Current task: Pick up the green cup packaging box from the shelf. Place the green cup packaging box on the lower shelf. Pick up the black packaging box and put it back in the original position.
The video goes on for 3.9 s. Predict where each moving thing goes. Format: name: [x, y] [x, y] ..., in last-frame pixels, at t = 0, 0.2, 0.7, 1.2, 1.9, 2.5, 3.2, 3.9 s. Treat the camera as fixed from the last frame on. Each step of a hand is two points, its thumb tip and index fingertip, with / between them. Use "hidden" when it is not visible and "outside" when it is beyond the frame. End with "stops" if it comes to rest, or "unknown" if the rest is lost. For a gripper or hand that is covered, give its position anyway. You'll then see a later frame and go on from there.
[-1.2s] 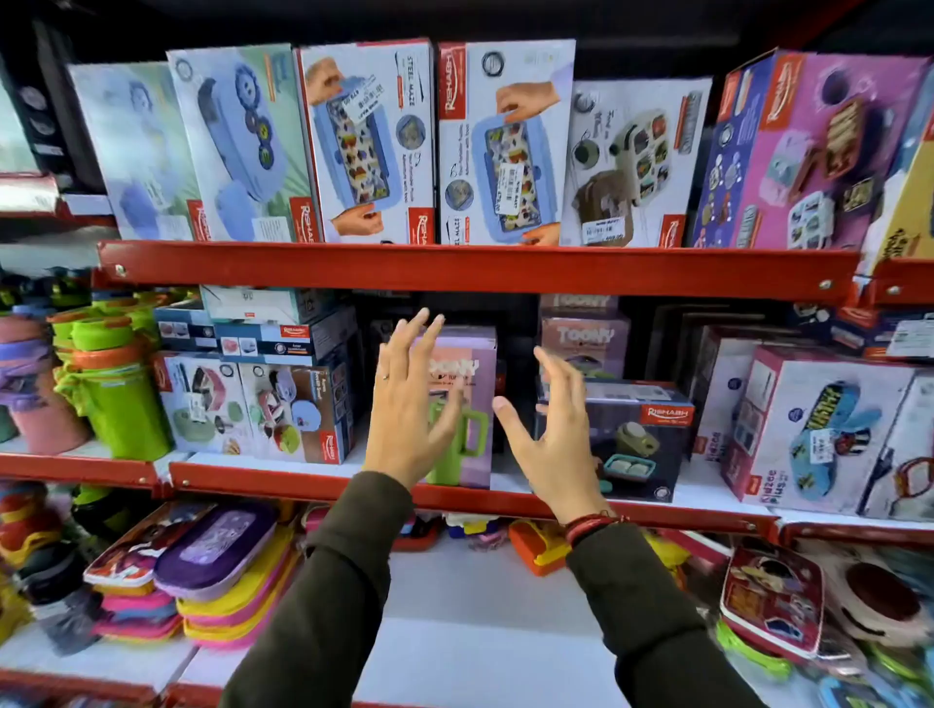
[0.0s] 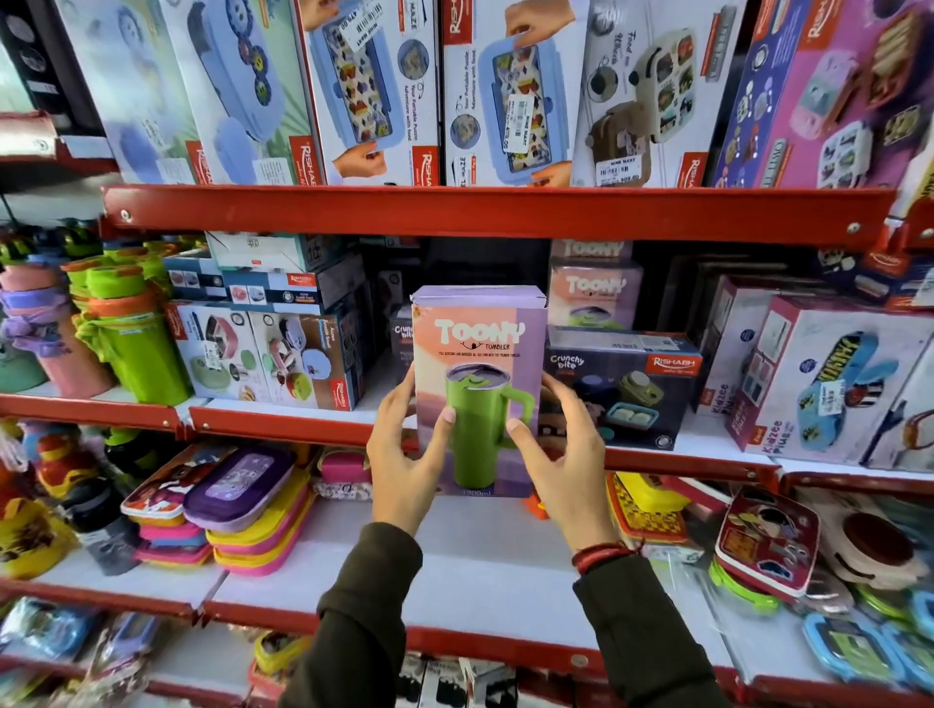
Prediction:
purple Toony green cup box: [477, 391] [496, 449] [517, 543] [515, 555] [519, 562] stops
black Crunchy Bite lunchbox box: [620, 391] [620, 391] [620, 391] [620, 391] [620, 391] [603, 376] [551, 377] [438, 376]
left hand: [448, 410]/[420, 371] [464, 472]/[435, 433] [491, 580]/[471, 534] [490, 590]/[471, 554] [548, 415]/[518, 370] [525, 389]/[514, 355] [469, 392]/[460, 357] [386, 406]/[376, 376]
right hand: [513, 419]/[537, 375] [531, 482]/[555, 439] [544, 581]/[559, 549] [553, 596]/[556, 558] [665, 427]/[711, 396] [663, 407]/[688, 375] [611, 406]/[635, 372] [493, 411]/[510, 393]

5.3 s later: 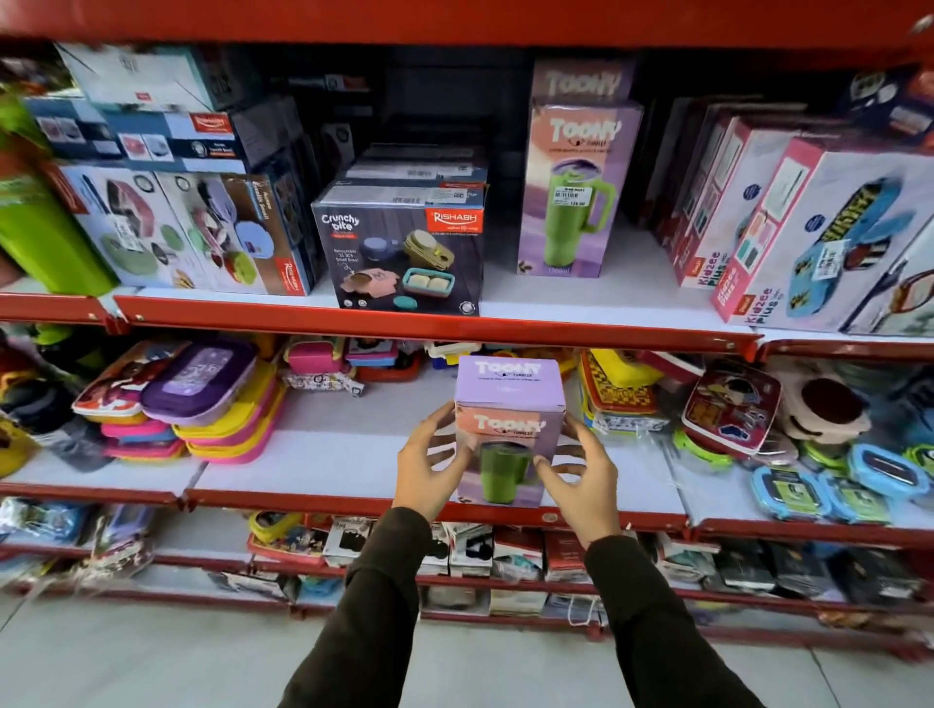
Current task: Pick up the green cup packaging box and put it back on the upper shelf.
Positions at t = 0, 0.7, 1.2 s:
purple Toony green cup box: [506, 432] [562, 278] [595, 201]
left hand: [473, 437]/[458, 399] [511, 277]/[488, 204] [544, 214]/[521, 129]
right hand: [537, 460]/[561, 412] [620, 270]/[658, 213] [651, 210]/[690, 146]

